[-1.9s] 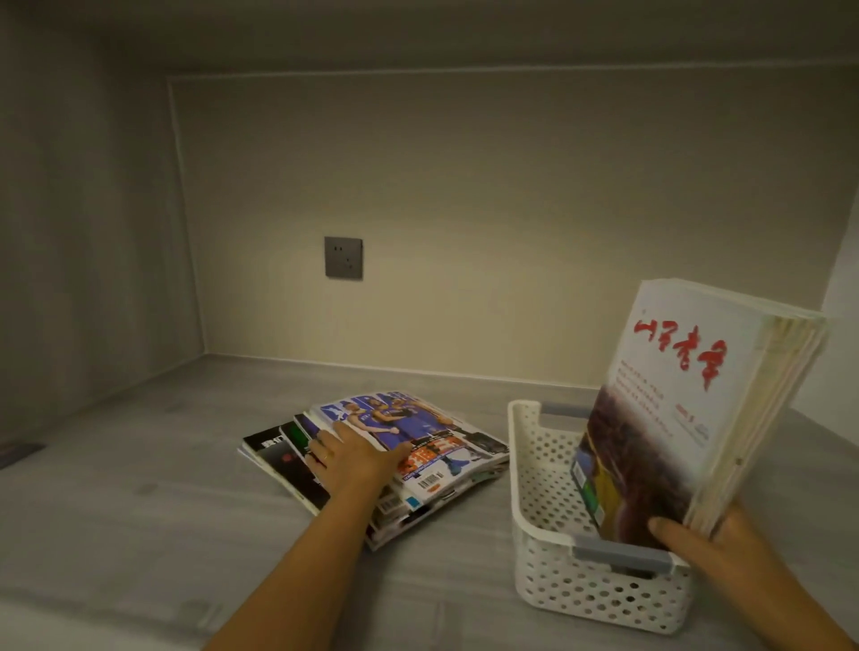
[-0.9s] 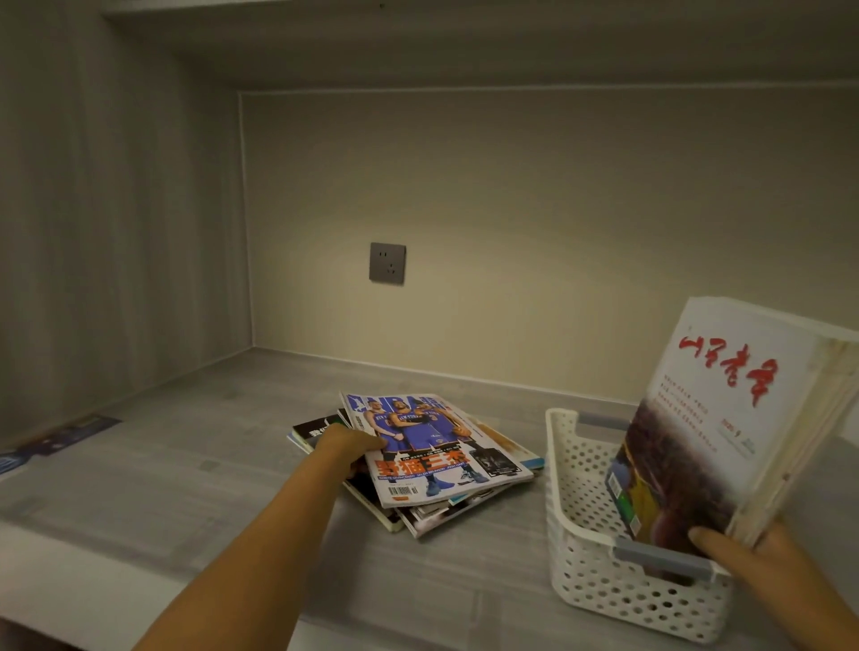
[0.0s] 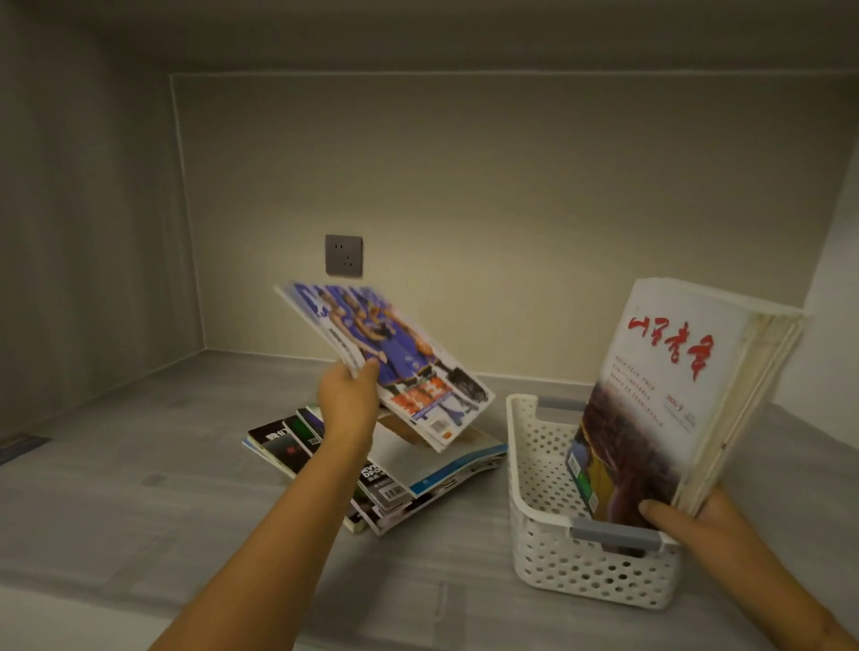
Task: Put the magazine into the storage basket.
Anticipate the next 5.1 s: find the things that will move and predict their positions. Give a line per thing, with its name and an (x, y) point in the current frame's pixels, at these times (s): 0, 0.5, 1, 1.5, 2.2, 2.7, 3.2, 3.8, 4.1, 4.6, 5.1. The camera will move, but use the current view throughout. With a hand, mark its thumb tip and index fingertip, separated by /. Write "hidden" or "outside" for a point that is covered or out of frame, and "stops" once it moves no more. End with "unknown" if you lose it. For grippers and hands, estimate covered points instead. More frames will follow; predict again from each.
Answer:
dark blue NBA magazine: (389, 360) (567, 329) (648, 361) (652, 358) (644, 390) (657, 388) (642, 406) stops
white magazine with red calligraphy and orange back picture: (419, 456) (419, 456) (419, 456) (419, 456) (419, 456) (419, 456) (410, 434) (389, 449) (380, 449) (402, 438) (416, 359)
left hand: (369, 360)/(372, 358) (565, 345)/(550, 315) (651, 392)/(629, 352) (629, 403)/(621, 352) (648, 470)/(633, 415) (694, 446)/(671, 386) (401, 429)/(322, 425) (357, 456)/(313, 437) (341, 460)/(303, 449) (359, 440)/(356, 439) (403, 329)/(402, 332)
right hand: (631, 503)/(647, 439) (629, 500)/(642, 433) (617, 496)/(637, 419) (634, 480)/(641, 416) (623, 479)/(633, 416) (622, 474)/(638, 410) (619, 487)/(646, 432) stops

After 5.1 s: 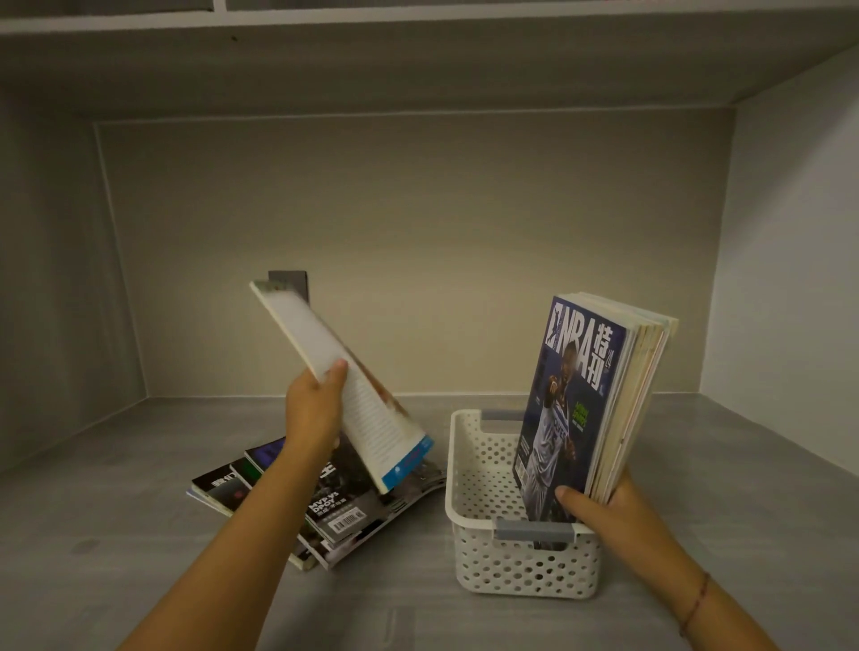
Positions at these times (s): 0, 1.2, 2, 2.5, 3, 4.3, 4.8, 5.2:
white magazine with red calligraphy and orange back picture: (352, 389) (567, 398) (560, 407) (560, 408) (564, 409) (566, 413) (566, 409) (575, 407)
white NBA magazine with dark back cover: (346, 494) (346, 494) (334, 476) (327, 481) (326, 485) (345, 490) (385, 355) (526, 381)
left hand: (341, 361)/(342, 364) (584, 455)/(564, 413) (325, 481)/(267, 472) (308, 492)/(269, 487) (302, 500)/(265, 498) (302, 481)/(297, 487) (367, 356)/(384, 360) (514, 398)/(496, 354)
right hand: (549, 486)/(572, 437) (544, 493)/(558, 417) (547, 498)/(571, 432) stops

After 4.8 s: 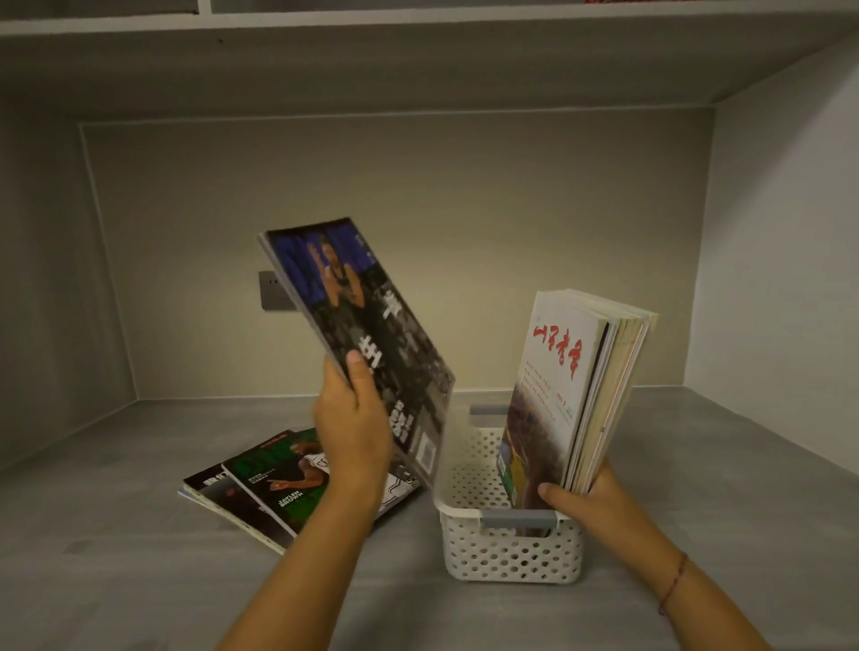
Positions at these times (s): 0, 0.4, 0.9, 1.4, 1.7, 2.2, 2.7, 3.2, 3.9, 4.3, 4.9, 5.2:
white NBA magazine with dark back cover: (369, 349) (503, 370) (554, 392) (546, 403) (545, 405) (543, 404) (546, 403) (544, 405) (575, 392) (581, 380) hidden hidden
green Celtics magazine: (309, 477) (309, 477) (309, 477) (309, 477) (336, 478) (291, 493) (328, 487) (368, 343) (550, 376) (544, 396) stops
left hand: (354, 351)/(371, 356) (498, 390)/(481, 348) (576, 456)/(555, 403) (523, 433)/(521, 410) (331, 467)/(273, 471) (266, 492)/(224, 508) (281, 485)/(277, 474) (355, 361)/(339, 342) (533, 412)/(523, 375) (551, 456)/(550, 409) (540, 485)/(550, 444) (552, 496)/(543, 440)
right hand: (531, 486)/(556, 421) (531, 486)/(554, 421) (525, 493)/(538, 414) (527, 489)/(547, 420) (530, 489)/(553, 432) (529, 492)/(551, 430) (530, 492)/(551, 431) (530, 490)/(550, 431) (531, 488)/(538, 417) (527, 489)/(536, 416) (530, 510)/(533, 431) (540, 515)/(542, 429)

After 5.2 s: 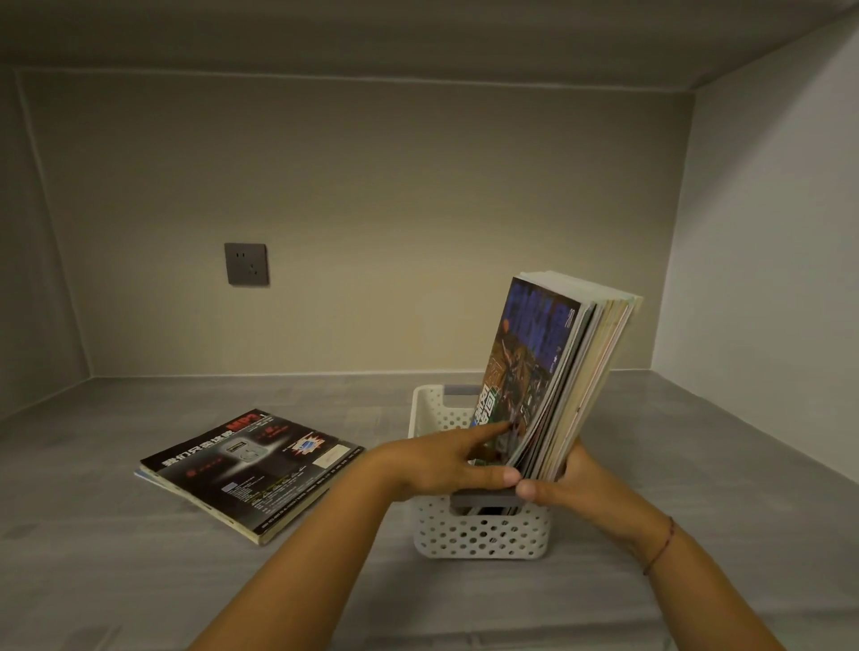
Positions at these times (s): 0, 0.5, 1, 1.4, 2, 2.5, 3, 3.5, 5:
green Celtics magazine: (523, 376) (521, 376) (518, 378) (519, 375) (522, 375) (522, 373) (523, 353) (513, 378) (516, 379)
left hand: (523, 476)/(516, 420) (526, 481)/(514, 388) (473, 408)/(477, 404) (482, 406)/(495, 393) (494, 389)/(497, 387) (518, 318)/(505, 313) (574, 387)/(548, 342) (290, 462)/(203, 455) (231, 464)/(216, 471)
right hand: (511, 495)/(516, 410) (505, 467)/(518, 397) (514, 452)/(528, 397) (503, 469)/(521, 408) (534, 435)/(530, 391) (544, 428)/(543, 382) (509, 440)/(538, 377) (501, 454)/(543, 396) (508, 457)/(539, 395)

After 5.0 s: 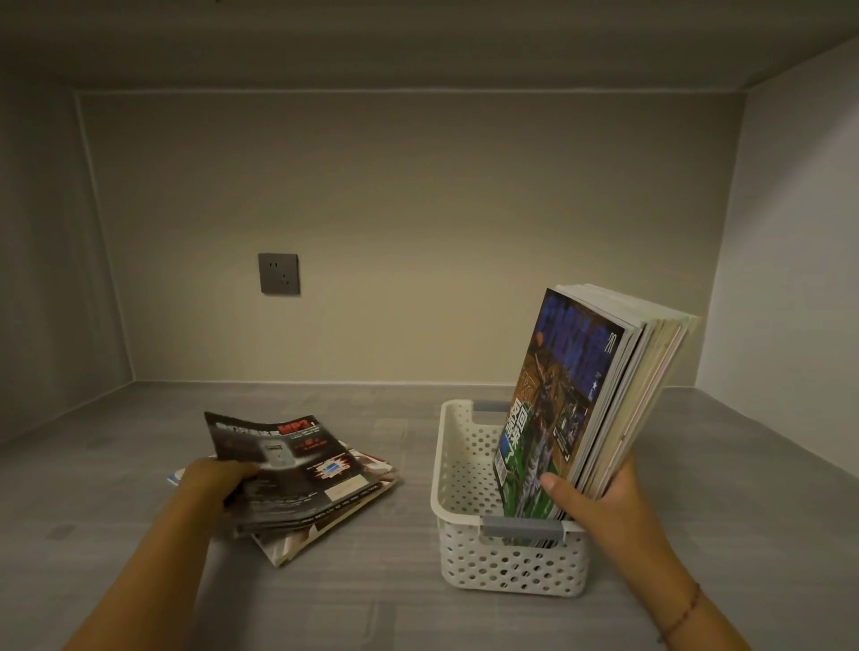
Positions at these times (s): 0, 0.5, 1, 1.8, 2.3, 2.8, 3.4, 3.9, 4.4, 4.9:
green Celtics magazine: (554, 403) (555, 403) (572, 393) (588, 318) (588, 318) (589, 316) (587, 316) (587, 315) (595, 323) (585, 316)
magazine with black MP3 advert: (289, 470) (335, 322) (547, 373) (552, 404) (556, 410) (555, 412) (552, 418) (553, 416) (584, 401) hidden
magazine with woman and reaching hands cover: (309, 526) (309, 526) (309, 526) (309, 526) (295, 481) (288, 486) (284, 491) (359, 360) (557, 385) (559, 426)
left hand: (259, 474)/(245, 480) (317, 323)/(331, 324) (541, 404)/(521, 359) (551, 463)/(549, 443) (295, 464)/(238, 475) (274, 481)/(223, 487) (238, 472)/(231, 480) (344, 362)/(339, 364) (537, 411)/(527, 391) (524, 407)/(535, 400)
right hand: (543, 485)/(577, 416) (543, 483)/(577, 416) (537, 478)/(578, 411) (538, 479)/(589, 412) (534, 477)/(597, 413) (537, 476)/(597, 412) (536, 476)/(592, 412) (536, 476)/(592, 413) (534, 477)/(585, 412) (533, 490)/(589, 406)

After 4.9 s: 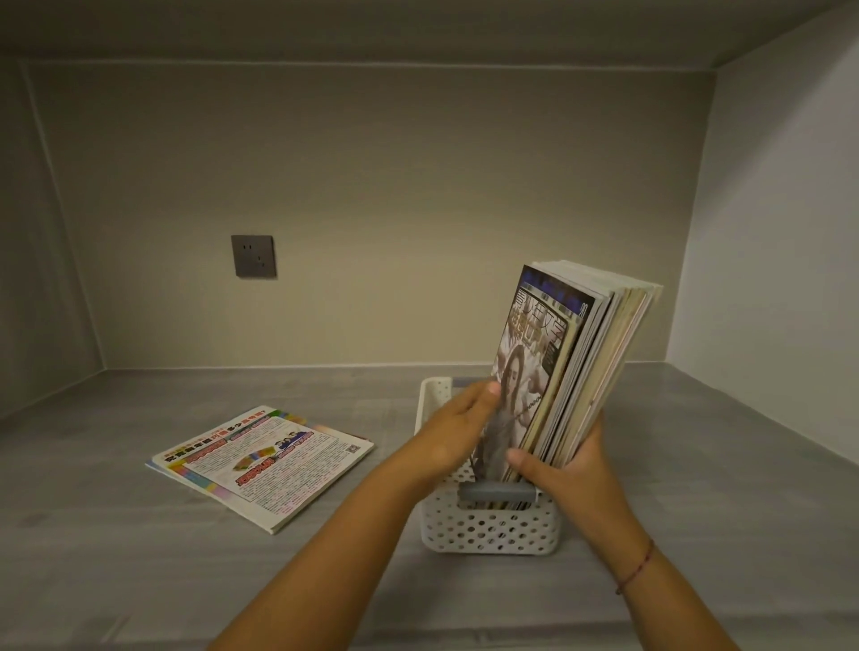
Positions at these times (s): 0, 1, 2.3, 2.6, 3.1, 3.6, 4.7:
green Celtics magazine: (557, 289) (556, 290) (557, 290) (558, 290) (560, 291) (581, 306) (558, 291)
magazine with woman and reaching hands cover: (523, 383) (507, 394) (513, 393) (513, 387) (518, 389) (559, 368) (556, 378)
white magazine with rainbow border: (263, 463) (268, 465) (286, 454) (308, 439) (410, 308) (517, 354) (499, 386)
orange and blue running track magazine: hidden hidden (259, 491) (259, 491) (259, 491) (259, 491) (296, 460)
left hand: (499, 378)/(510, 373) (271, 468)/(192, 472) (232, 443)/(230, 449) (253, 434)/(254, 436) (393, 342)/(382, 329) (520, 425)/(516, 391) (292, 468)/(207, 477)

